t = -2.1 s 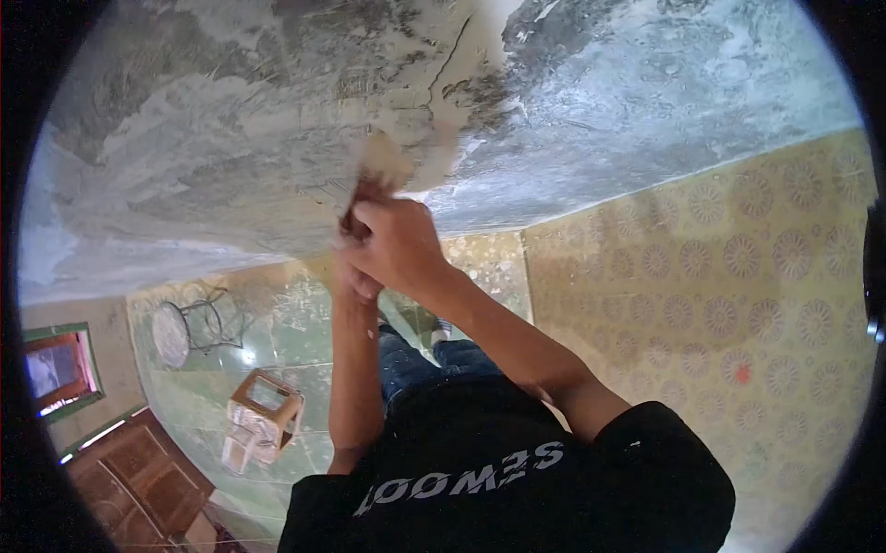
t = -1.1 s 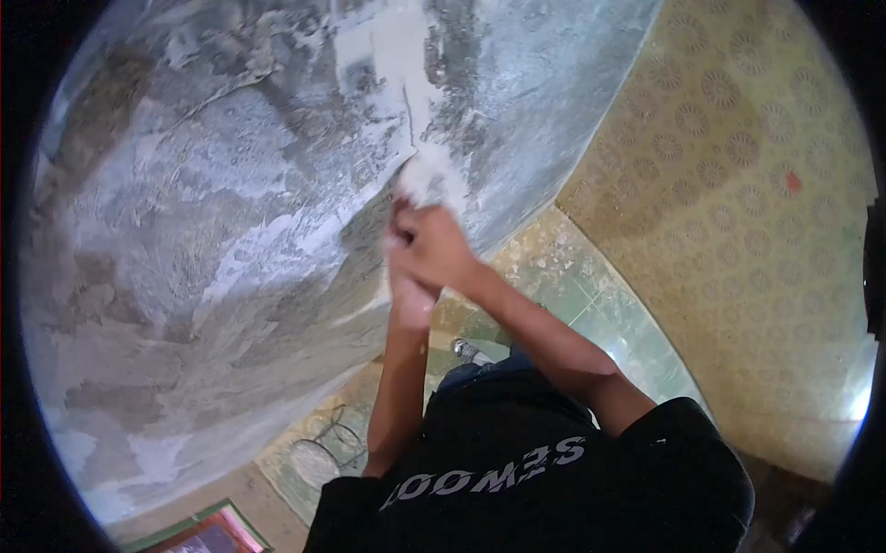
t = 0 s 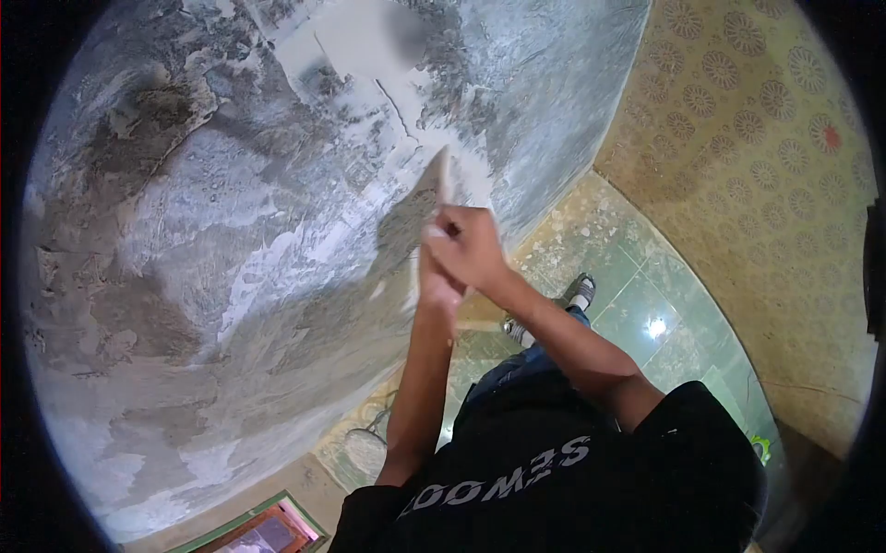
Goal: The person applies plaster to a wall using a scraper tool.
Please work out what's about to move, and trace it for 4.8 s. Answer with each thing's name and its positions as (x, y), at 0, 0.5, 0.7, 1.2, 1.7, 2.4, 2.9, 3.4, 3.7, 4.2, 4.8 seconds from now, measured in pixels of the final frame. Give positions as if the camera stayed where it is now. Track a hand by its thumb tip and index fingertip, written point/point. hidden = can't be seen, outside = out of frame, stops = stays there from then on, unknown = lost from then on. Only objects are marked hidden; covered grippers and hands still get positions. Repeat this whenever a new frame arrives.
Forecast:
red plaster scraper: (440, 191) (437, 245) (494, 225) (514, 199) (457, 241) (447, 271) (460, 253) (498, 195) (438, 268) (490, 222) (473, 187)
left hand: (440, 217)/(447, 195) (418, 281)/(427, 255) (470, 252)/(485, 238) (429, 319)/(434, 319) (400, 324)/(406, 323) (393, 328)/(396, 324) (384, 332)/(391, 329) (388, 325)/(396, 324) (387, 317)/(397, 316) (484, 253)/(506, 258) (468, 226)/(480, 219)
right hand: (426, 238)/(439, 238) (416, 295)/(436, 290) (486, 250)/(491, 236) (518, 215)/(516, 188) (461, 264)/(456, 237) (456, 292)/(450, 275) (455, 265)/(458, 248) (494, 214)/(496, 202) (443, 289)/(442, 273) (485, 246)/(490, 230) (464, 203)/(479, 199)

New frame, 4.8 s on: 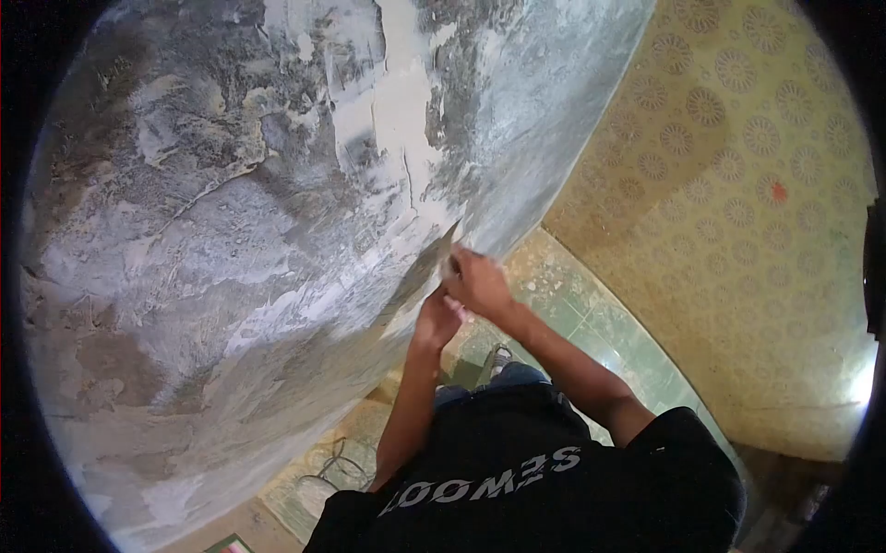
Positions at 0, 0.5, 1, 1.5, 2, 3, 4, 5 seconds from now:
red plaster scraper: (451, 253) (480, 214) (437, 279) (340, 300) (384, 186) (432, 234) (364, 119) (520, 23)
left hand: (439, 287)/(451, 281) (476, 257)/(491, 236) (440, 333)/(465, 310) (383, 330)/(366, 296) (372, 261)/(399, 235) (426, 288)/(455, 278) (367, 331)/(387, 329) (375, 335)/(393, 330)
right hand: (443, 268)/(455, 264) (467, 258)/(484, 243) (437, 330)/(446, 324) (354, 365)/(353, 338) (350, 258)/(366, 238) (407, 313)/(432, 298) (358, 165)/(372, 148) (530, 56)/(548, 60)

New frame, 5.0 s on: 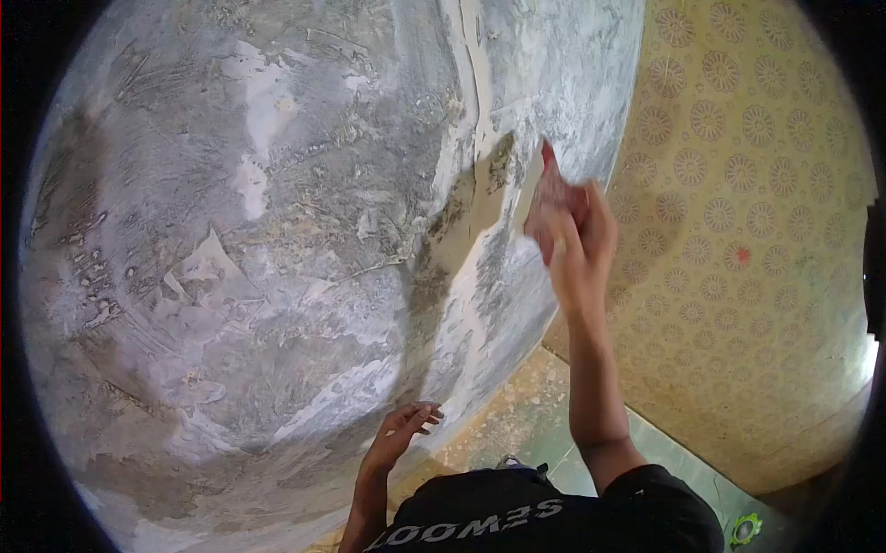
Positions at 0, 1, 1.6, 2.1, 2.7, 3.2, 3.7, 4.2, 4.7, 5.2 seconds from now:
red plaster scraper: (545, 198) (445, 266) (489, 209) (434, 182) (419, 173) (389, 126) (443, 99) (467, 66) (555, 112) (543, 201)
right hand: (550, 215)/(558, 216) (467, 304)/(478, 287) (513, 248)/(525, 250) (459, 215)/(457, 186) (466, 180)/(484, 165) (395, 205)/(411, 190) (430, 169)/(443, 150) (448, 128)/(462, 109) (558, 125)/(562, 124) (545, 231)/(549, 225)

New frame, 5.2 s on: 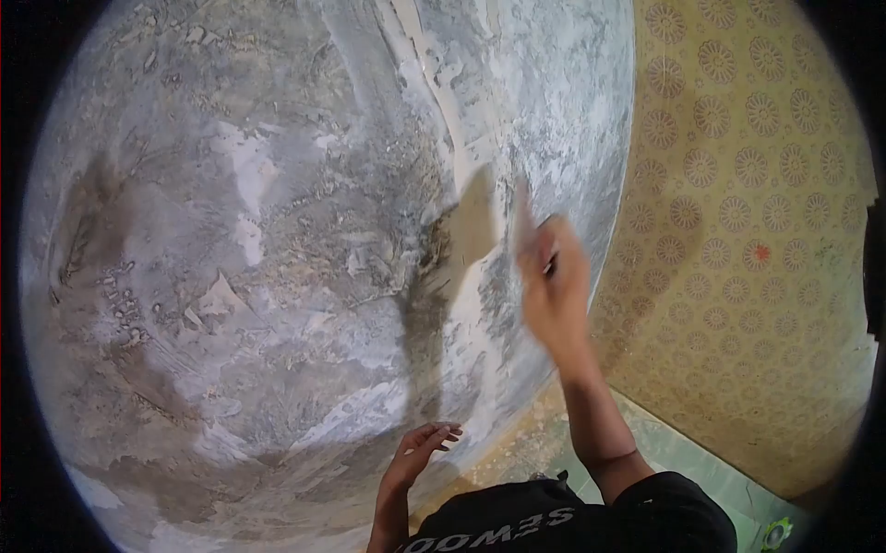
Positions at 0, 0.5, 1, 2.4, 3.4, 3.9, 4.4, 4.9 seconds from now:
red plaster scraper: (526, 225) (475, 324) (390, 392) (520, 379) (441, 452) (476, 413) (498, 404) (510, 415)
left hand: (446, 429)/(457, 427) (446, 431)/(457, 429) (437, 439)/(446, 435) (391, 482)/(399, 480) (402, 489)/(408, 489) (443, 498)/(444, 499) (464, 499)/(461, 500) (470, 498)/(470, 497)
right hand: (531, 255)/(533, 249) (472, 353)/(475, 345) (422, 431)/(417, 413) (520, 391)/(522, 392) (446, 470)/(451, 468) (478, 431)/(477, 425) (496, 418)/(498, 415) (511, 429)/(511, 423)

